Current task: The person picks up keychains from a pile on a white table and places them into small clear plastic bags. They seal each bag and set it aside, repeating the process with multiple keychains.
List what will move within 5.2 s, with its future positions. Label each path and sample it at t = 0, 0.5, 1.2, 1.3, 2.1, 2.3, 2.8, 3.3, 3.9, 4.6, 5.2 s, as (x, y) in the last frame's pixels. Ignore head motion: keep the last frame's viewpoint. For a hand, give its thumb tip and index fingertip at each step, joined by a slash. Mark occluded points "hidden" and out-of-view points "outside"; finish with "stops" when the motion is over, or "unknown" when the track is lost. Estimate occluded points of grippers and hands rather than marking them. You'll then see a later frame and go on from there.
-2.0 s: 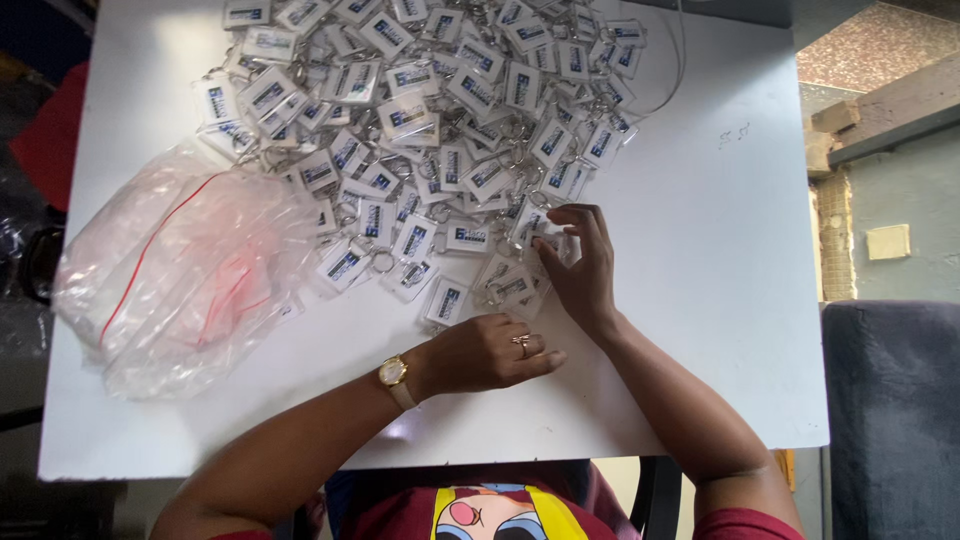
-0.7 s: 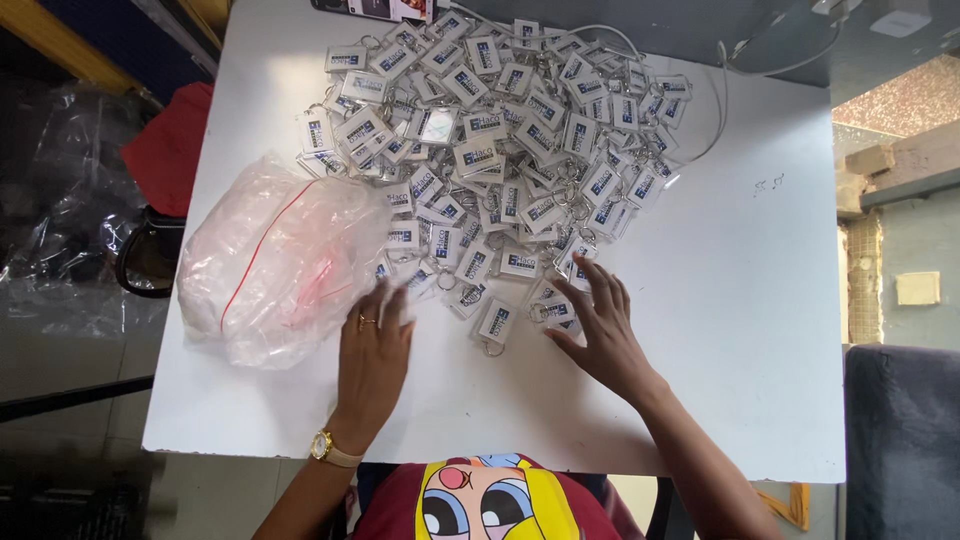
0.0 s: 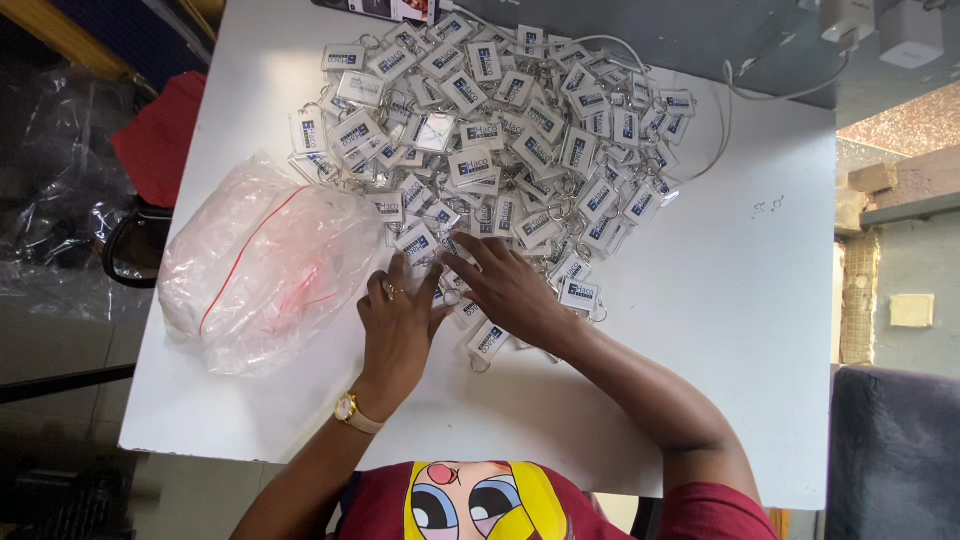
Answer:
small bunch of logo keychains: (441, 276) (458, 257) (478, 251) (475, 230) (464, 100) (455, 95) (455, 95) (455, 95) (455, 95) (455, 95) hidden
clear logo keychain: hidden hidden (468, 315) (468, 315) (468, 315) (468, 315) (468, 315) (468, 315) (467, 319) (472, 291) (516, 119)
left hand: (447, 306)/(436, 264) (442, 296)/(452, 287) (455, 255)/(480, 236) (462, 227)/(486, 201) (442, 163)/(433, 99) (443, 194)/(431, 133) (411, 314)/(417, 274) (420, 303)/(397, 270) (433, 182)/(409, 149) (430, 259)/(420, 236) (468, 303)/(437, 275)
right hand: (465, 295)/(442, 255) (463, 289)/(467, 235) (476, 274)/(472, 244) (477, 245)/(480, 221) (477, 127)/(482, 101) (500, 154)/(501, 136) (526, 295)/(523, 277) (459, 350)/(456, 303) (461, 347)/(469, 305) (471, 294)/(477, 291) (505, 125)/(508, 95)

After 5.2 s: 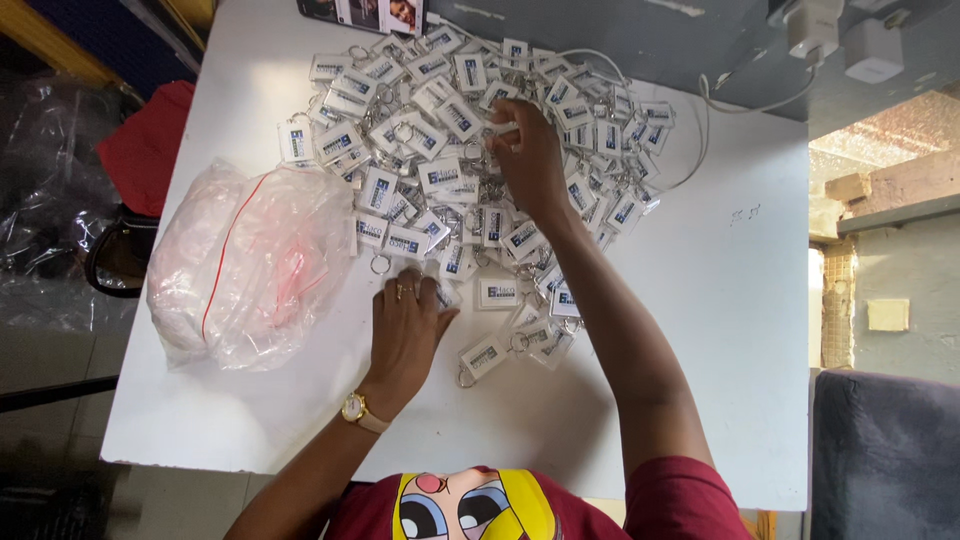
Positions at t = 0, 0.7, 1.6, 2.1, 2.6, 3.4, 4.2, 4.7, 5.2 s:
large clear zip bag with red stripe: (252, 264) (252, 264) (252, 264) (252, 264) (250, 266) (243, 245) stops
clear logo keychain: (499, 293) (506, 293) (494, 148) (501, 138) (501, 138) hidden hidden hidden hidden
clear logo keychain: (483, 359) (483, 359) (483, 359) (483, 359) (483, 359) (491, 348) (441, 262) hidden hidden
left hand: (457, 309)/(427, 282) (452, 247)/(419, 212) (481, 284)/(460, 243) (458, 289)/(458, 254) (403, 225)/(399, 188) (504, 374)/(481, 311) (413, 249)/(381, 202) (395, 235)/(390, 193) (484, 309)/(485, 274)
right hand: (493, 135)/(495, 107) (507, 305)/(500, 284) (491, 168)/(495, 130) (552, 230)/(546, 217) (535, 273)/(532, 261) (530, 374)/(501, 324) (460, 278)/(438, 218) (462, 274)/(440, 234) (556, 372)/(574, 311)

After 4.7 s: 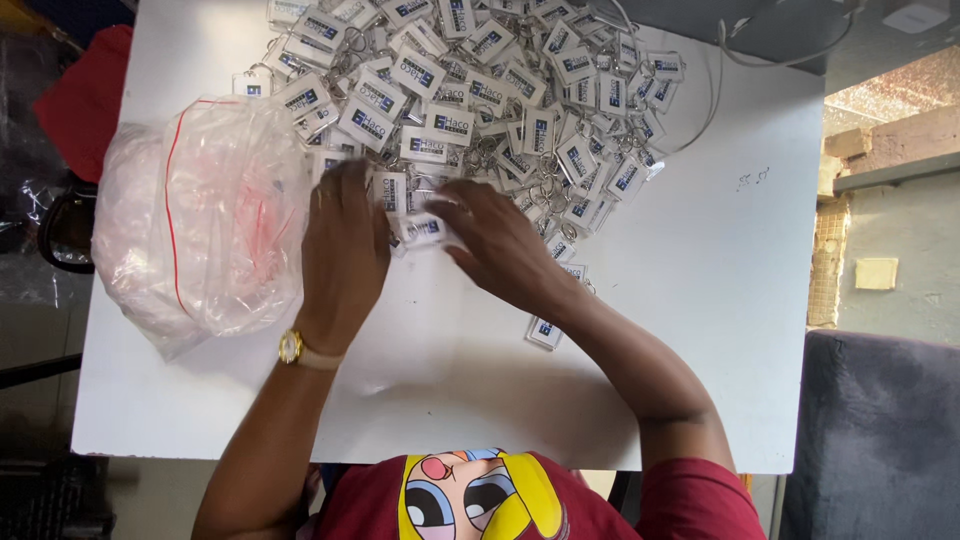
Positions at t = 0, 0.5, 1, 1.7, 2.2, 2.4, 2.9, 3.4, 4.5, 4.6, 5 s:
clear logo keychain: (571, 276) (571, 276) (570, 266) (551, 260) (617, 244) (646, 248) (599, 258) (440, 113) hidden hidden hidden
clear logo keychain: (546, 330) (546, 330) (546, 330) (546, 330) (557, 316) (564, 298) (504, 261) hidden hidden hidden hidden
left hand: (375, 206)/(366, 159) (476, 285)/(476, 247) (485, 307)/(474, 264) (399, 221)/(390, 166) (563, 344)/(562, 291) (568, 315)/(580, 283) (512, 293)/(530, 259) (392, 154)/(365, 111) (483, 201)/(467, 154) (494, 224)/(485, 179) (495, 233)/(490, 199)
right hand: (451, 248)/(425, 205) (552, 348)/(571, 285) (546, 288)/(579, 236) (538, 277)/(544, 234) (616, 245)/(607, 214) (692, 226)/(633, 205) (580, 270)/(588, 238) (424, 119)/(440, 97) (640, 174)/(660, 160) (638, 160)/(666, 142) (632, 122)/(656, 91)

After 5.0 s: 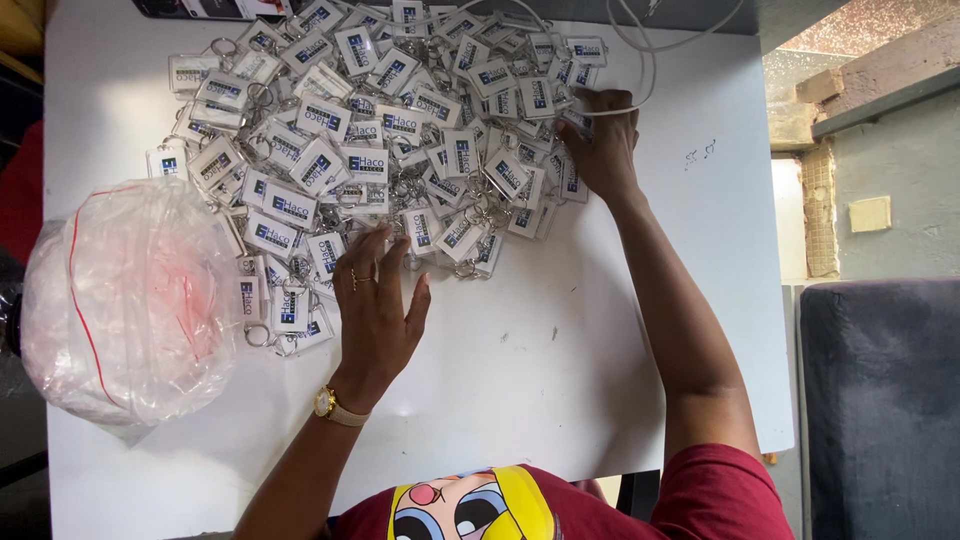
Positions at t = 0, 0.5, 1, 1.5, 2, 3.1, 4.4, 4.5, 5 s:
large bunch of logo keychains: hidden hidden hidden (447, 231) (447, 231) (454, 241) (445, 243) (445, 246) (425, 207)
white charging cable: (645, 98) (634, 126) stops
left hand: (421, 272)/(407, 240) (443, 283)/(433, 252) (467, 300)/(447, 247) (470, 317)/(432, 251) (418, 337)/(392, 295) (404, 261)/(416, 255) (435, 276)/(430, 252) (436, 281)/(433, 256) (401, 254)/(386, 208)
right hand: (558, 126)/(576, 90) (518, 174)/(550, 137) (502, 166)/(540, 133) (486, 216)/(504, 163) (551, 203)/(563, 174) (505, 195)/(508, 197) (456, 243)/(478, 194) (463, 252)/(480, 200) (438, 212)/(447, 156)

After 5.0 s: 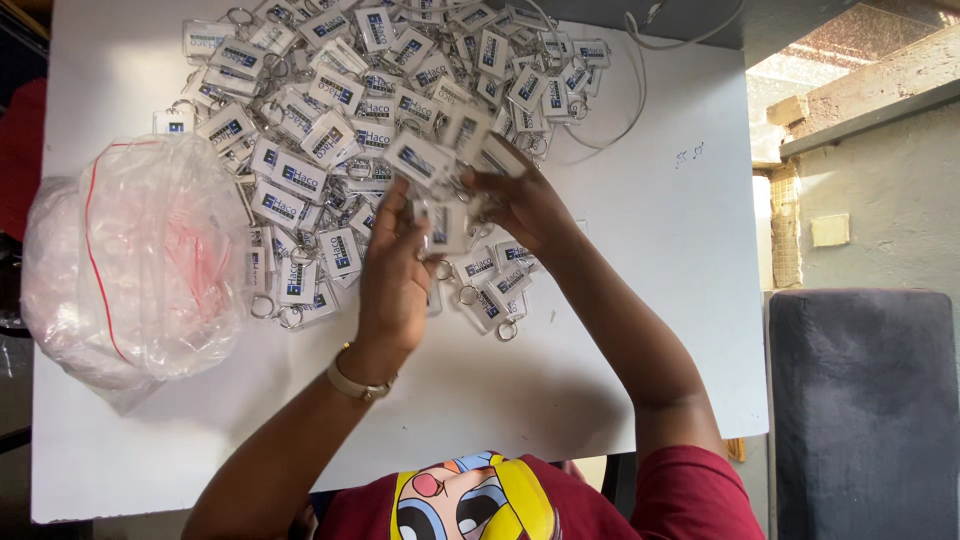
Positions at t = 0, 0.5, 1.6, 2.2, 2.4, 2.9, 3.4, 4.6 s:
clear logo keychain: hidden hidden hidden (516, 198) (497, 186) (506, 202) (513, 259) (509, 325)
large bunch of logo keychains: (446, 175) (387, 81) stops
left hand: (426, 215)/(408, 174) (374, 115)/(345, 68) (432, 273)/(417, 214) (526, 354)/(544, 335) (488, 322)/(495, 312) (430, 341)/(465, 321) (276, 309)/(277, 302) (392, 261)/(392, 264)
right hand: (455, 183)/(465, 132) (397, 82)/(429, 44) (499, 187)/(510, 136) (533, 270)/(540, 223) (506, 243)/(502, 197) (502, 239)/(510, 176) (501, 290)/(520, 226) (493, 283)/(488, 295)

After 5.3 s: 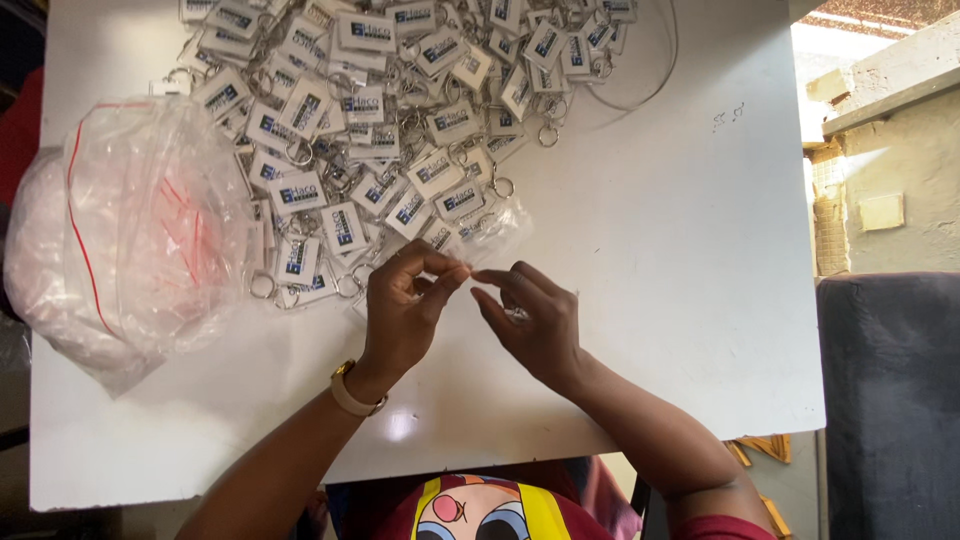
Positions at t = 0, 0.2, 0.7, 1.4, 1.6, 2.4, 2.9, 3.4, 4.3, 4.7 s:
small clear zip bag: (492, 239) (463, 261) (473, 264) (456, 232) (445, 242) (435, 226) (437, 228) (439, 237) (479, 287) (486, 280)
clear logo keychain: (516, 312) (513, 313) (520, 328) (473, 279) (459, 314) (484, 280) (480, 274) (476, 268) (479, 290) (486, 286)
left hand: (466, 267)/(463, 271) (476, 275)/(467, 281) (469, 276)/(464, 285) (446, 252)/(434, 246) (463, 277)/(455, 259) (452, 253)/(455, 254) (459, 257)/(465, 257) (463, 259)/(464, 255) (461, 277)/(472, 278) (470, 274)/(472, 274)
right hand: (474, 288)/(478, 278) (465, 300)/(471, 286) (490, 266)/(486, 275) (489, 283)/(492, 261) (479, 319)/(490, 305) (499, 280)/(514, 285) (491, 275)/(502, 282) (478, 275)/(487, 280) (489, 282)/(496, 276) (502, 271)/(502, 266)

